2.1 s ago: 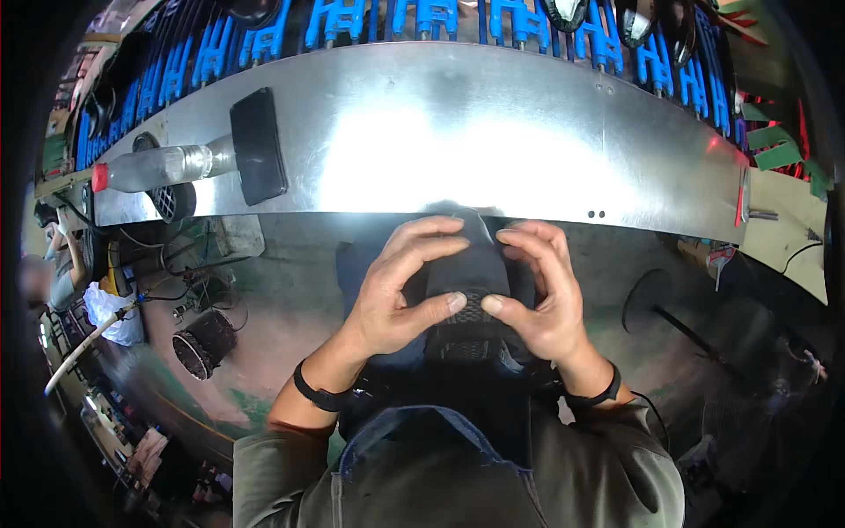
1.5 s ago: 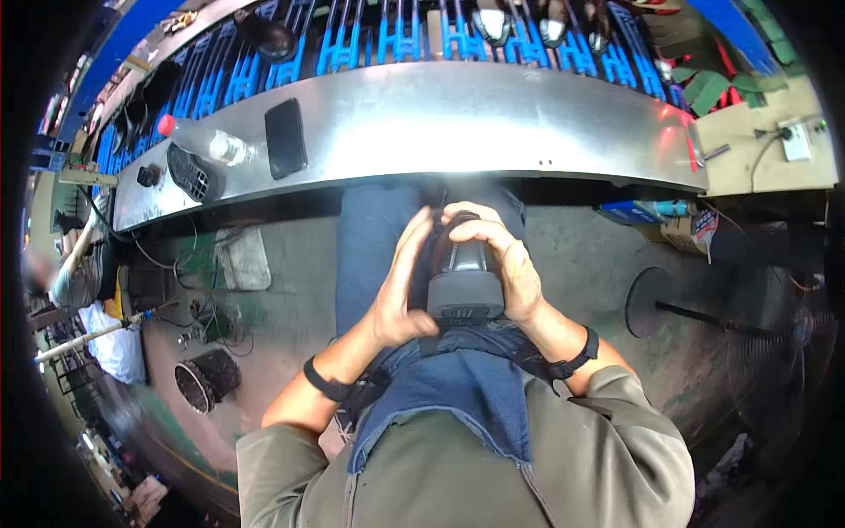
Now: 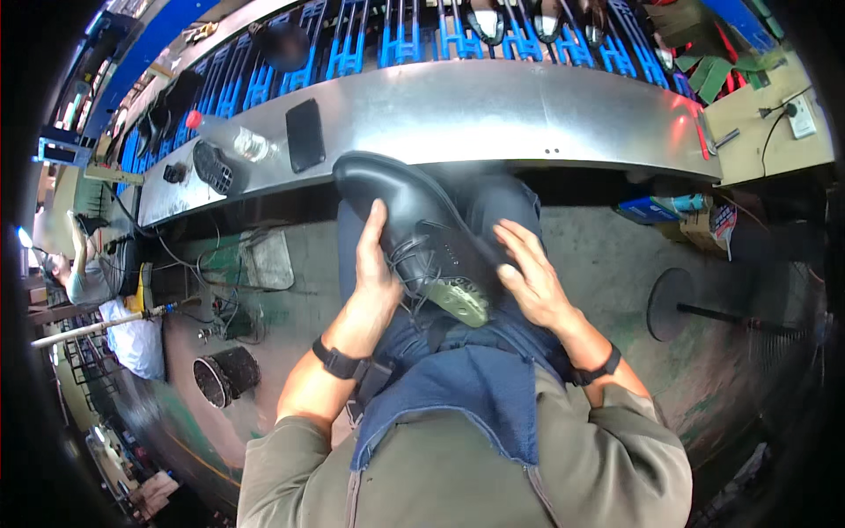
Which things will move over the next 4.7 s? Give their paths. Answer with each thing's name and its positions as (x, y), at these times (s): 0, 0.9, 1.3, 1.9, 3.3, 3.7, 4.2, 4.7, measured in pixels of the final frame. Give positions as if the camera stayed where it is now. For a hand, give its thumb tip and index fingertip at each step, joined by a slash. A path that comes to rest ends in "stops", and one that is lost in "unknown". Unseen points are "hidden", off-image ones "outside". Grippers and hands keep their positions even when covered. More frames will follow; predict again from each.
black leather lace-up shoe: (416, 238) (380, 41) (336, 34) stops
black leather lace-up shoe: (485, 18) (485, 18) (491, 9) (547, 111) (487, 285) (488, 303) (490, 300) (507, 302)
black rubber sole: hidden hidden outside outside (398, 245) (430, 255) (438, 252) (444, 270)
left hand: (388, 204)/(418, 201) (385, 28)/(370, 35) (404, 49)/(393, 21) outside (329, 193)/(422, 180) (400, 224)/(480, 222) (416, 235)/(483, 223) (470, 302)/(483, 244)
right hand: (506, 268)/(502, 232) (490, 41)/(509, 20) (507, 27)/(513, 15) (575, 161)/(587, 133) (530, 265)/(474, 265) (533, 302)/(476, 282) (527, 297)/(480, 291) (530, 295)/(485, 296)

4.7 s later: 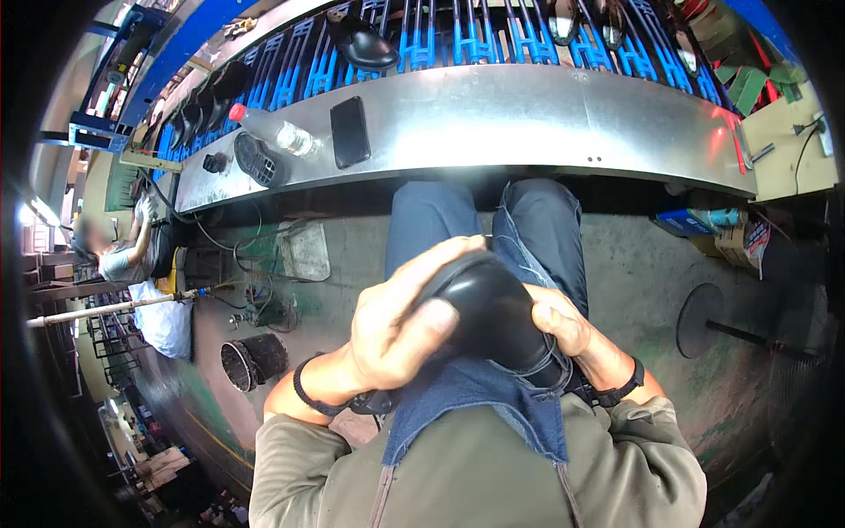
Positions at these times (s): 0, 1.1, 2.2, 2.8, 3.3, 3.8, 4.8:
black leather lace-up shoe: (495, 317) (554, 276) (448, 278) (465, 287) (469, 304) (468, 291) (510, 238)
black rubber sole: (446, 280) (525, 234) (487, 246) (512, 267) (502, 290) (494, 269) (503, 314)
left hand: (451, 316)/(475, 258) (534, 290)/(522, 179) (422, 220)/(432, 160) (442, 218)/(426, 155) (425, 213)/(428, 167) (419, 213)/(465, 212) (477, 310)/(501, 287)
right hand: (530, 310)/(490, 307) (583, 244)/(528, 240) (442, 240)/(455, 156) (470, 214)/(459, 183) (483, 275)/(466, 212) (526, 336)/(503, 300) (501, 207)/(512, 169)

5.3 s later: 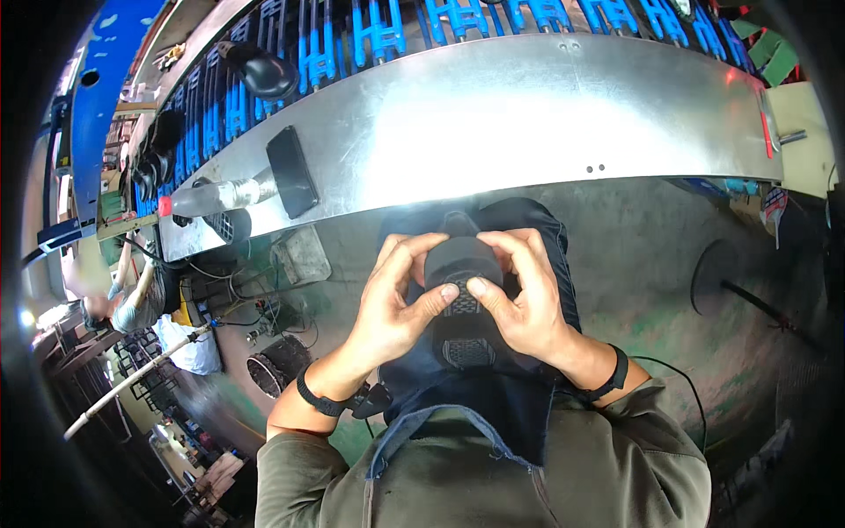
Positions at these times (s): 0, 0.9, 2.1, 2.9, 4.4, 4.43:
black leather lace-up shoe: (462, 284) (470, 339) (509, 236) (446, 256) (551, 292) (550, 294)
black rubber sole: (465, 317) (461, 432) (402, 435) (434, 398) (572, 318) (572, 314)
left hand: (457, 292)/(444, 237) (444, 446)/(443, 349) (339, 367)/(348, 285) (367, 399)/(417, 322) (514, 376)/(529, 310) (518, 373)/(532, 310)
right hand: (470, 283)/(485, 235) (464, 426)/(426, 406) (522, 424)/(493, 317) (411, 418)/(395, 332) (649, 298)/(614, 283) (646, 294)/(611, 282)

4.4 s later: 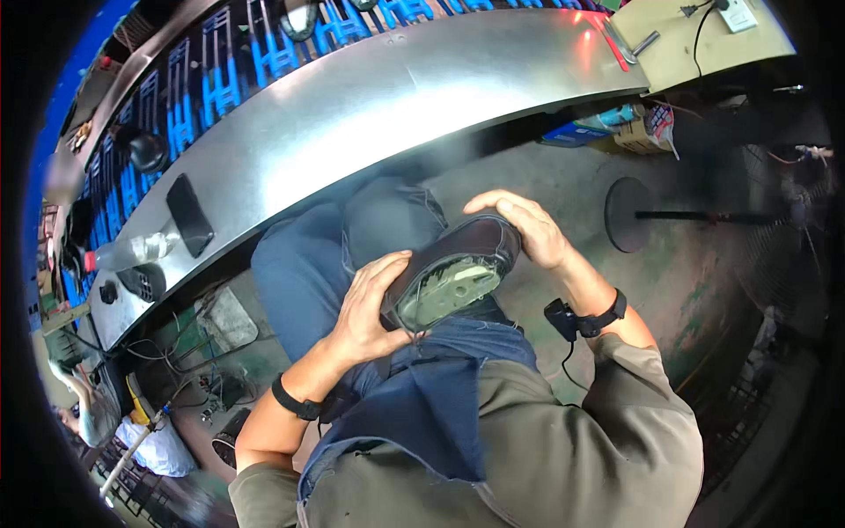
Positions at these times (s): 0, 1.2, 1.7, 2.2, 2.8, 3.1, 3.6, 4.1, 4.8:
black leather lace-up shoe: (452, 271) (200, 79) stops
black leather lace-up shoe: (298, 17) (317, 34) (370, 71) (385, 73) (468, 372) (455, 295) (459, 306) (384, 429) (387, 401)
black rubber sole: (438, 247) (170, 114) stops
black rubber sole: hidden hidden hidden outside (335, 280) (318, 299) (317, 333) (323, 342) (326, 330)
left hand: (422, 333)/(402, 259) (274, 97)/(259, 60) unknown
right hand: (505, 203)/(471, 211) (393, 66)/(382, 37) (423, 117)/(434, 80) (436, 112)/(437, 78) (430, 239)/(425, 191) (487, 268)/(444, 271) (508, 258)/(445, 284) (422, 374)/(366, 336) (430, 352)/(374, 325)

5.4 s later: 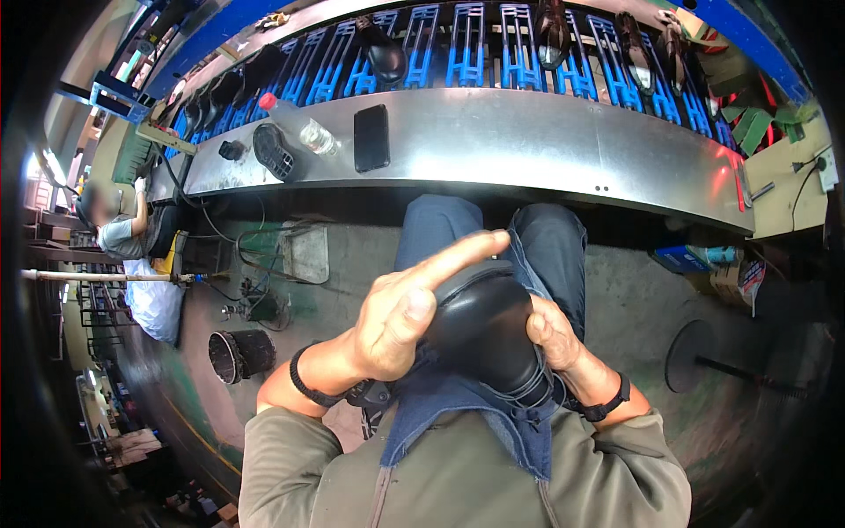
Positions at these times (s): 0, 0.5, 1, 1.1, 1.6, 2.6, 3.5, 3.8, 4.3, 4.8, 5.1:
black leather lace-up shoe: (488, 333) (543, 294) (540, 291) (534, 292) (454, 267) (454, 279) (502, 232) (504, 206) (506, 188) (521, 242) (531, 281)
black rubber sole: (456, 285) (506, 260) (511, 256) (507, 256) (498, 240) (493, 266) (503, 274) (504, 233) (507, 212) (519, 271) (515, 345)
left hand: (429, 303)/(480, 240) (537, 322)/(499, 213) (530, 298)/(527, 211) (523, 296)/(520, 214) (457, 233)/(449, 194) (425, 215)/(469, 224) (503, 280)/(487, 230) (505, 233)/(490, 198) (508, 215)/(509, 180) (499, 258)/(522, 214) (518, 310)/(516, 228)
right hand: (536, 319)/(483, 299) (571, 276)/(517, 266) (541, 270)/(519, 263) (530, 273)/(517, 262) (492, 290)/(507, 275) (500, 323)/(496, 283) (500, 223)/(509, 179) (516, 229)/(526, 193) (518, 218)/(528, 173) (557, 245)/(518, 235) (617, 224)/(569, 182)

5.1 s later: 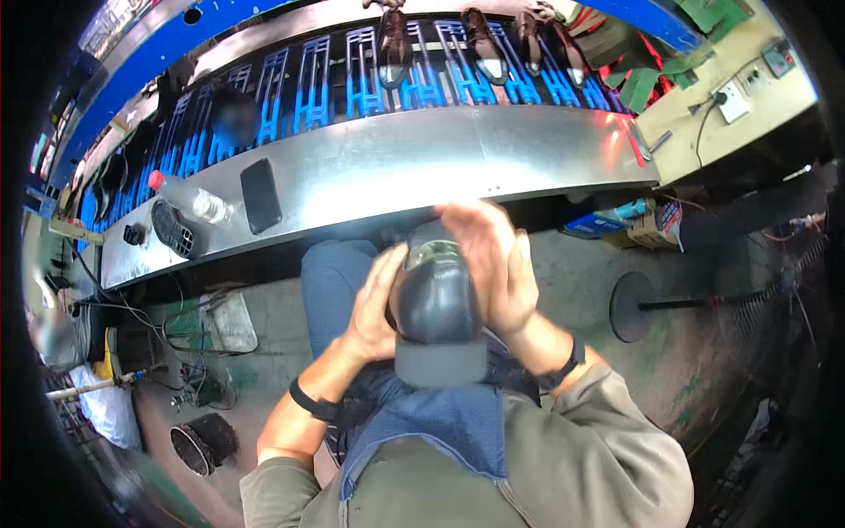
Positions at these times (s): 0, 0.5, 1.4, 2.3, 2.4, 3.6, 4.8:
black leather lace-up shoe: (437, 301) (401, 307) (380, 136) (358, 12) (358, 12) hidden hidden
black leather lace-up shoe: (392, 49) (392, 49) (392, 49) (497, 147) (490, 144) (501, 133) (495, 291)
black rubber sole: (440, 363) (429, 287) (405, 149) (354, 21) (354, 21) hidden hidden
black rubber sole: hidden hidden hidden outside outside (666, 4) (351, 303)
left hand: (438, 327)/(414, 253) (383, 290)/(380, 261) (359, 141)/(367, 142) outside outside (662, 43)/(651, 20) (255, 256)/(326, 223)
right hand: (506, 228)/(454, 197) (417, 305)/(432, 260) (457, 80)/(454, 99) (524, 193)/(541, 163) (522, 190)/(540, 162) (526, 164)/(540, 144) (522, 284)/(480, 292)

